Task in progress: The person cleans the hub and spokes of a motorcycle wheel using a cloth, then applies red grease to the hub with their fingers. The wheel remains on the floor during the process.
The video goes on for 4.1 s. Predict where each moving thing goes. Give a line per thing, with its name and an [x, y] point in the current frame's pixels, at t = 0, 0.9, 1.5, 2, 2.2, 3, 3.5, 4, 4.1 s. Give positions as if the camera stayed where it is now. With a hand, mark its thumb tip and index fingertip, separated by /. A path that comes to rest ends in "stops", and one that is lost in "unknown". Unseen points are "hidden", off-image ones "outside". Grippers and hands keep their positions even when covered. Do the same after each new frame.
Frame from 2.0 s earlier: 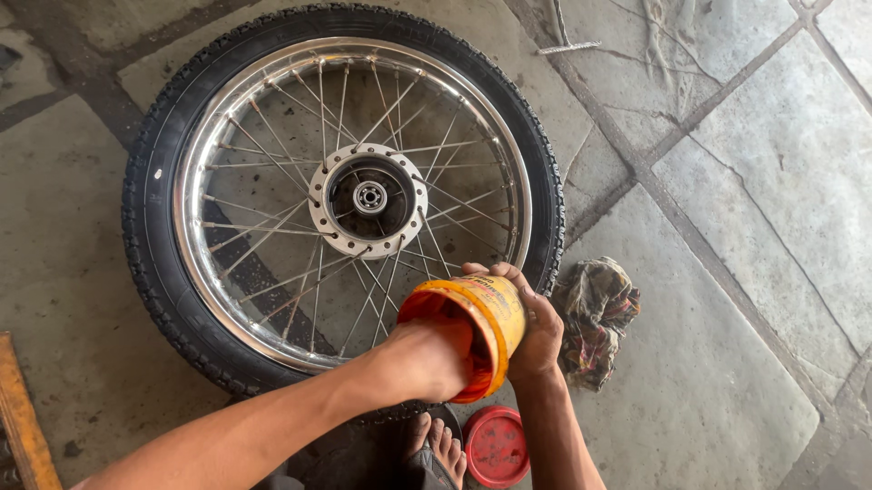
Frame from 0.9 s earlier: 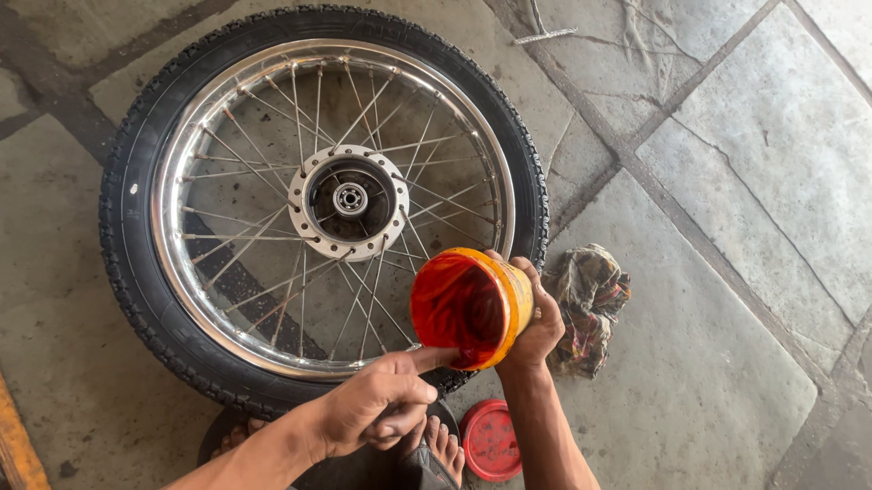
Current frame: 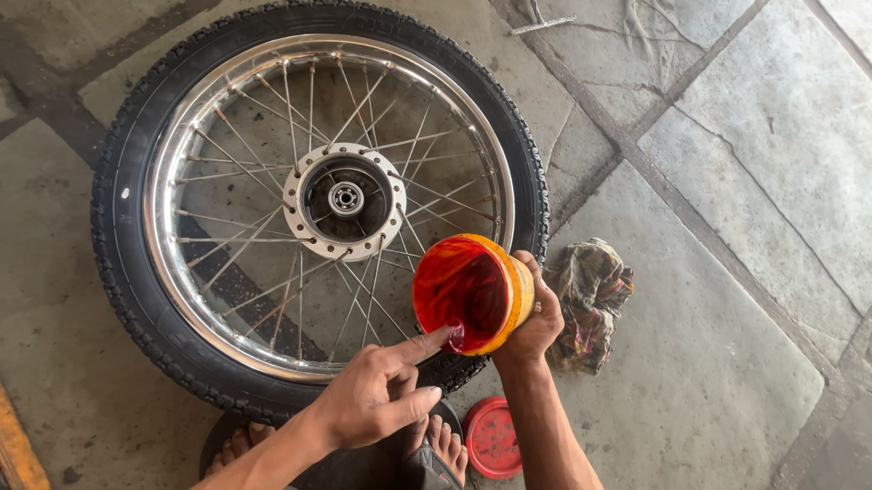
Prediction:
left hand: [429, 397]/[450, 325] [410, 361]/[427, 325] [400, 348]/[438, 320] [400, 360]/[433, 319] [374, 320]/[409, 285] [366, 242]/[354, 201] [351, 230]/[354, 211] [339, 233]/[339, 195] [341, 238]/[339, 191]

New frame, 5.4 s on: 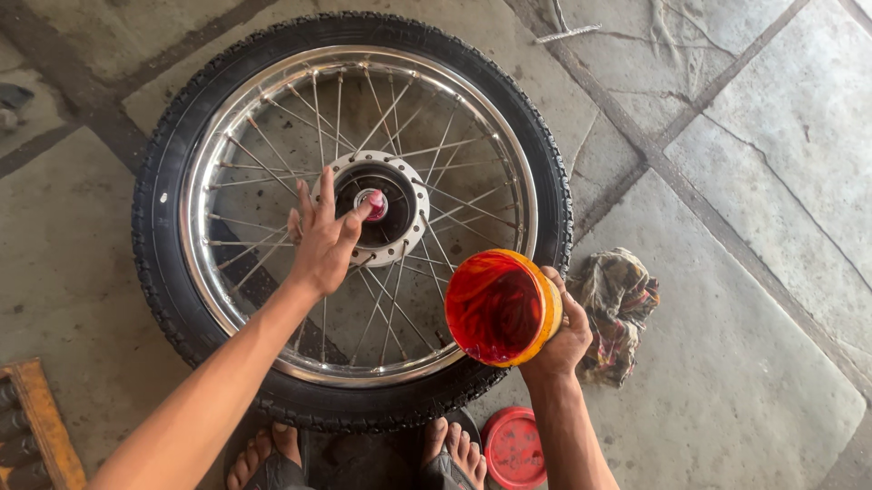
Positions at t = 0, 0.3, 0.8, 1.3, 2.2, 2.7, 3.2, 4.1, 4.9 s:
yellow-orange tub of red grease: [503, 308] [503, 307] [509, 308] [534, 298] [506, 308] stops
left hand: [356, 228]/[377, 205] [362, 233]/[381, 220] [364, 235]/[363, 196] [365, 240]/[363, 201] [386, 236]/[380, 197] [373, 227]/[380, 200] [352, 224]/[367, 192] [361, 248]/[346, 204] [381, 249]/[382, 210]

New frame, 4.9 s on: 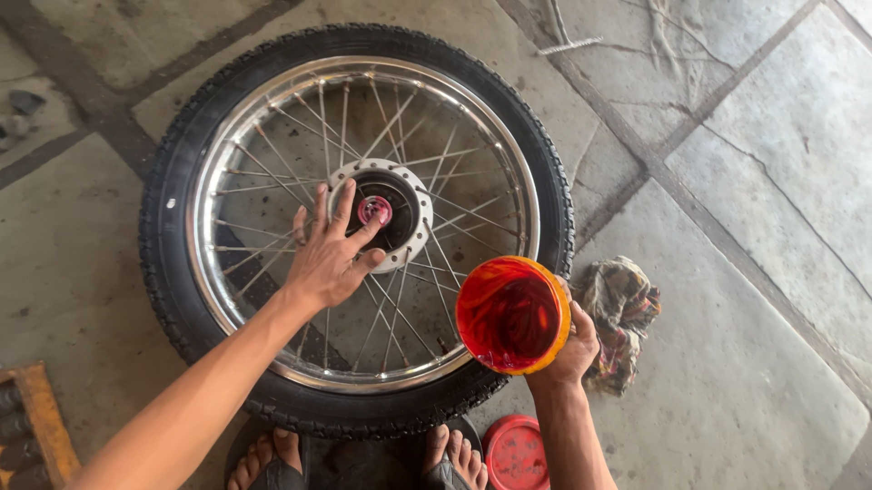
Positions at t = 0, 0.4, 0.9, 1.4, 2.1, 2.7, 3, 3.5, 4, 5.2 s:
yellow-orange tub of red grease: [514, 314] [515, 315] [515, 316] [515, 316] [518, 315] [512, 317] [455, 343] [129, 355] [104, 367] [497, 289]
left hand: [384, 256]/[385, 217] [374, 236]/[369, 202] [388, 231]/[368, 182] [380, 247]/[387, 217] [373, 241]/[379, 205] [391, 260]/[388, 222] [447, 421]/[424, 266] [179, 400]/[93, 320] [157, 383]/outside [367, 390]/[441, 335]
right hand: [574, 306]/[557, 282] [575, 306]/[556, 282] [576, 306]/[558, 283] [577, 306]/[556, 282] [578, 305]/[557, 282] [573, 307]/[553, 284] [515, 320]/[491, 295] [526, 300]/[506, 273] [579, 297]/[575, 271] [561, 289]/[521, 267]

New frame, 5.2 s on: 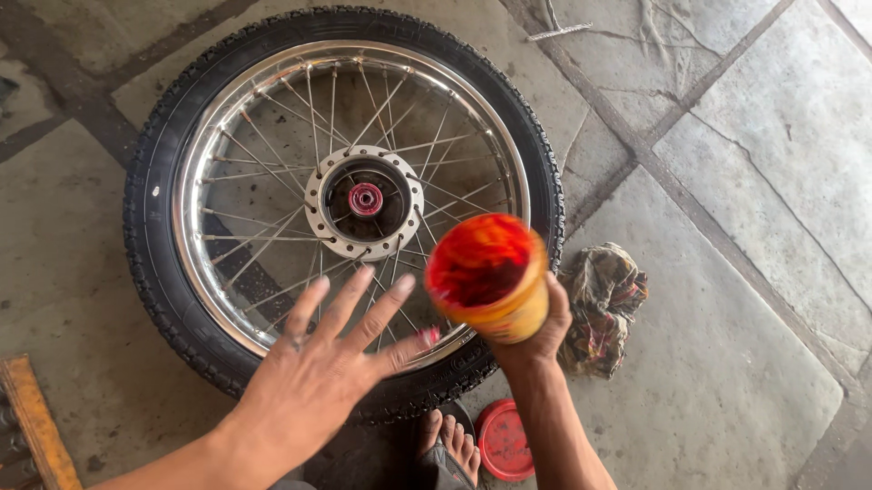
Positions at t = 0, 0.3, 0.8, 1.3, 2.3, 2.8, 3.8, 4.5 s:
yellow-orange tub of red grease: [488, 276] [465, 293] [476, 290] [475, 292] [489, 295] [477, 310] [327, 338] [75, 392]
left hand: [360, 377]/[434, 321] [391, 367]/[454, 287] [399, 394]/[427, 272] [359, 355]/[413, 259] [423, 363]/[431, 274] [332, 288]/[421, 305] [336, 405]/[258, 248] [149, 389]/[74, 351]
right hand: [551, 275]/[512, 254] [533, 285]/[488, 258] [546, 282]/[491, 243] [543, 276]/[491, 240] [544, 283]/[492, 253] [535, 293]/[497, 270] [379, 301]/[345, 281] [640, 329]/[652, 333]

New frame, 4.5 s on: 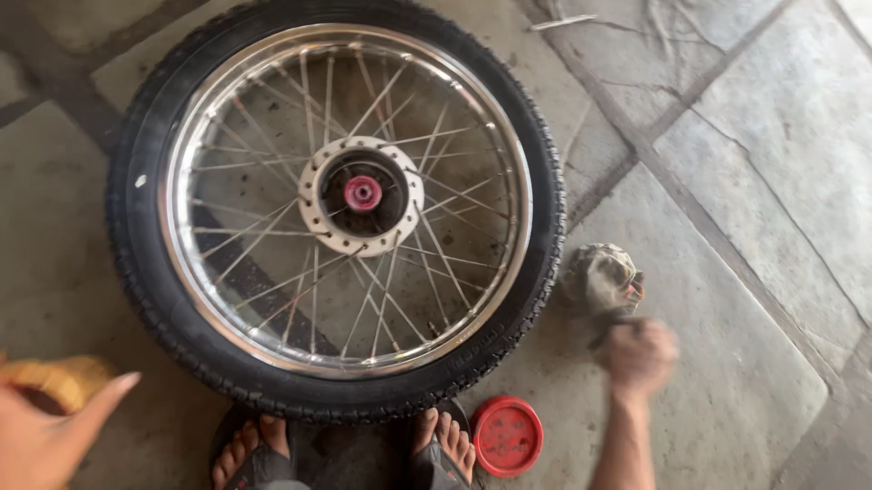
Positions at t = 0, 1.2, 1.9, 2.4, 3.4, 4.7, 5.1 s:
yellow-orange tub of red grease: [57, 388] [3, 426] stops
dirty patterned rag: [606, 293] [403, 320] [501, 273] [398, 317] [436, 320] [495, 309] [458, 297]
left hand: [135, 383]/[56, 344] [412, 314]/[443, 319] [362, 294]/[432, 283] [380, 316]/[435, 315] [443, 364]/[452, 282] [328, 194]/[324, 194] [377, 283]/[370, 277]
right hand: [632, 325]/[644, 329] [437, 304]/[438, 320] [552, 239]/[515, 231] [422, 281]/[421, 312] [473, 287]/[433, 272] [532, 280]/[502, 265] [494, 278]/[455, 261]

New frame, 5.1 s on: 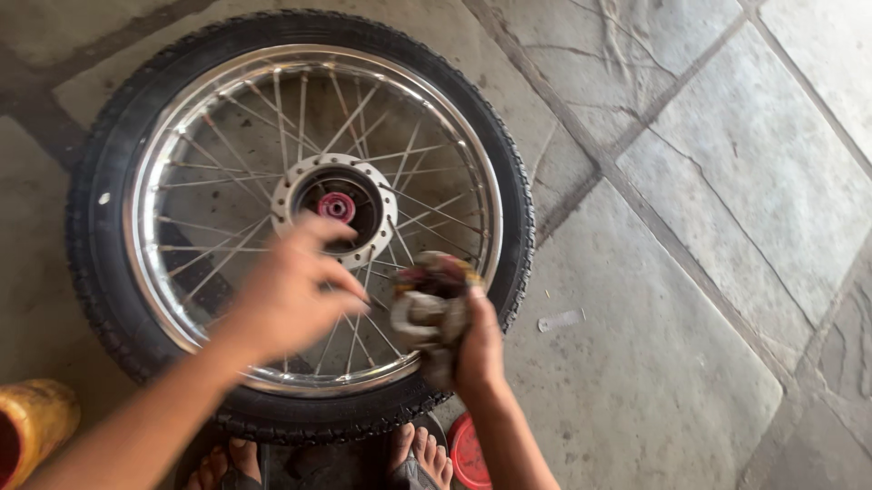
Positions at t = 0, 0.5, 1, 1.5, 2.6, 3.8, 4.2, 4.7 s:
dirty patterned rag: [433, 310] [430, 320] [411, 336] [411, 350] [406, 343] [380, 401] [413, 353] [402, 318]
left hand: [352, 299]/[345, 292] [411, 313]/[411, 306] [402, 329]/[406, 317] [386, 326]/[385, 323] [387, 323]/[384, 319] [390, 331]/[392, 329] [392, 347]/[393, 335] [388, 340]/[391, 331]
right hand: [469, 291]/[431, 275] [434, 307]/[425, 302] [412, 306]/[402, 298] [433, 311]/[409, 297] [413, 315]/[403, 296] [402, 336]/[391, 326] [414, 326]/[408, 317] [393, 337]/[392, 316]

